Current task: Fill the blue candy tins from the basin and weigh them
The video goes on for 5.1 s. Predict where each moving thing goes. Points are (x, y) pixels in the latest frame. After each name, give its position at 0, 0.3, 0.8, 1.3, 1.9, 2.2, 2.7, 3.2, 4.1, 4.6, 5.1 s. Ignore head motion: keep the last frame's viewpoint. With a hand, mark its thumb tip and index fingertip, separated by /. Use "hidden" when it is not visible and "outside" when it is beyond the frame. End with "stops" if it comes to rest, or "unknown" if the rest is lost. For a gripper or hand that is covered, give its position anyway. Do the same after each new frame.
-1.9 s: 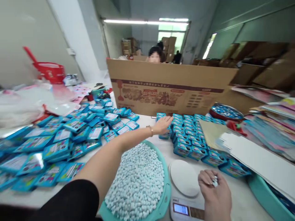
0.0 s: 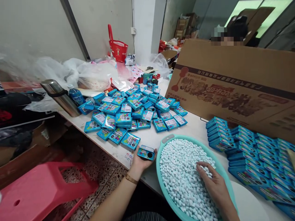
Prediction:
blue candy tin: (146, 153) (146, 152) (148, 144) (148, 144) (148, 144) (149, 141) (198, 154) (204, 153) (186, 147) (195, 154) (197, 154)
blue candy tin: (130, 141) (130, 141) (130, 141) (141, 147) (152, 152) (157, 149) (249, 182) (250, 187) (211, 165) (219, 177) (220, 178)
handful of pale blue candies: hidden hidden hidden hidden hidden (213, 175) (213, 163) (219, 162) (198, 161) (212, 163) (217, 167)
left hand: (142, 144)/(148, 143) (141, 145)/(147, 142) (142, 144)/(153, 150) (134, 154)/(139, 138) (147, 154)/(131, 137) (151, 156)/(145, 134) (186, 169)/(192, 147) (195, 171)/(200, 150) (178, 159)/(184, 142) (186, 167)/(194, 151) (189, 167)/(196, 150)
right hand: (197, 166)/(196, 166) (195, 165)/(194, 165) (196, 165)/(194, 165) (193, 165)/(191, 164) (204, 163)/(201, 163) (210, 161)/(208, 161) (230, 153)/(221, 155) (233, 149)/(217, 148) (189, 158)/(189, 159) (222, 151)/(217, 150) (237, 152)/(219, 148)

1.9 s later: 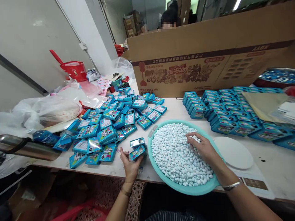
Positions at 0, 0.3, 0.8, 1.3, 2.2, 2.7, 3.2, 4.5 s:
blue candy tin: (138, 144) (138, 142) (173, 133) (178, 130) (165, 131) (174, 134) (175, 133) (168, 133)
blue candy tin: (137, 153) (139, 148) (187, 140) (196, 142) (172, 140) (182, 146) (183, 146) (174, 143)
handful of pale blue candies: hidden (197, 143) (191, 133) (189, 131) (182, 137) (187, 134) (189, 136) (190, 143)
left hand: (142, 155)/(121, 147) (145, 155)/(133, 138) (171, 151)/(168, 130) (180, 148)/(176, 129) (165, 145)/(163, 128) (174, 148)/(174, 131) (176, 147)/(175, 130) (170, 148)/(164, 129)
right hand: (186, 137)/(187, 137) (190, 132)/(190, 133) (198, 118)/(193, 123) (192, 115)/(184, 121) (175, 139)/(176, 139) (189, 121)/(187, 121) (195, 116)/(186, 120) (183, 128)/(183, 132)

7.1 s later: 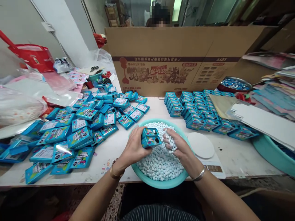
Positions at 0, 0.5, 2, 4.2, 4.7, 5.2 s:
blue candy tin: (150, 133) (155, 132) (179, 129) (207, 139) (207, 139) (200, 131)
handful of pale blue candies: (169, 141) (169, 127) hidden hidden hidden hidden
left hand: (149, 147)/(149, 130) (157, 146)/(154, 128) (157, 146)/(155, 129) unknown
right hand: (164, 129)/(165, 131) (172, 116)/(172, 117) (187, 134)/(183, 125) (162, 148)/(156, 145) (165, 143)/(163, 144) (200, 133)/(197, 126)

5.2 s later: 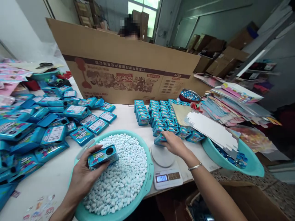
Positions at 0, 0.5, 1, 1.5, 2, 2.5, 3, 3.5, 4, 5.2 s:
blue candy tin: (161, 139) (143, 122) (147, 124) stops
blue candy tin: (103, 157) (106, 158) (157, 140) (169, 149) (174, 152) (174, 152) (174, 152) (174, 152) (174, 152) (168, 149)
handful of pale blue candies: hidden hidden hidden hidden (123, 159) (120, 161) (163, 147) (182, 141) (181, 139) (185, 141)
left hand: (109, 158)/(102, 147) (110, 160)/(107, 151) (158, 143)/(158, 126) (165, 154)/(169, 139) (151, 135)/(148, 113) (138, 132)/(136, 112) (140, 129)/(134, 114) (150, 140)/(148, 127) (154, 148)/(153, 135) (162, 151)/(162, 138)
right hand: (162, 142)/(159, 135) (144, 123)/(142, 117) (103, 191)/(110, 164) (110, 167)/(107, 158) (126, 150)/(124, 149) (127, 150)/(123, 149) (164, 134)/(164, 138) (187, 128)/(184, 135) (186, 130)/(182, 135) (187, 134)/(186, 138)

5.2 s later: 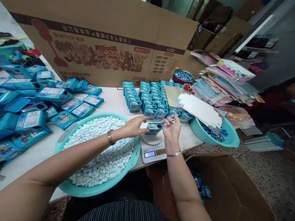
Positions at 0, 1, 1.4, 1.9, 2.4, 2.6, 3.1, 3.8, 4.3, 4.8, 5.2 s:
handful of pale blue candies: (172, 120) (187, 127) (182, 127) (180, 126) (177, 125) (176, 125) hidden hidden hidden hidden hidden
left hand: (149, 131)/(150, 119) (151, 129)/(151, 118) (152, 130)/(153, 125) (154, 137)/(158, 127) (151, 131)/(153, 122) (151, 130)/(154, 119) (146, 130)/(146, 114) (101, 143)/(95, 129) (99, 147)/(92, 132) (110, 143)/(107, 127) (148, 128)/(149, 115)
right hand: (175, 114)/(173, 118) (188, 121)/(189, 125) (186, 118)/(184, 124) (169, 116)/(165, 123) (174, 117)/(171, 123) (181, 116)/(176, 122) (175, 114)/(177, 115) (169, 110)/(169, 111) (175, 111)/(176, 112) (180, 114)/(181, 113) (166, 113)/(163, 115)

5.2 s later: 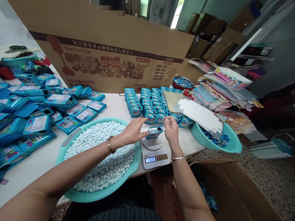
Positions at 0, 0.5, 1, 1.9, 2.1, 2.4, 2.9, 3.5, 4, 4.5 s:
blue candy tin: (154, 132) (158, 130) (135, 111) (137, 115) stops
blue candy tin: (86, 115) (86, 115) (86, 115) (88, 115) (91, 115) (63, 125) (57, 154) stops
blue candy tin: hidden hidden hidden hidden hidden (32, 141) (32, 141) (32, 141) (41, 137) (47, 149)
left hand: (149, 133)/(149, 120) (157, 134)/(156, 128) (140, 116)/(143, 107) (99, 116)/(96, 111) (95, 116)/(93, 113) (66, 131)/(61, 119) (44, 163)/(42, 141) (42, 135)/(53, 118) (25, 137)/(41, 131) (54, 159)/(28, 145)

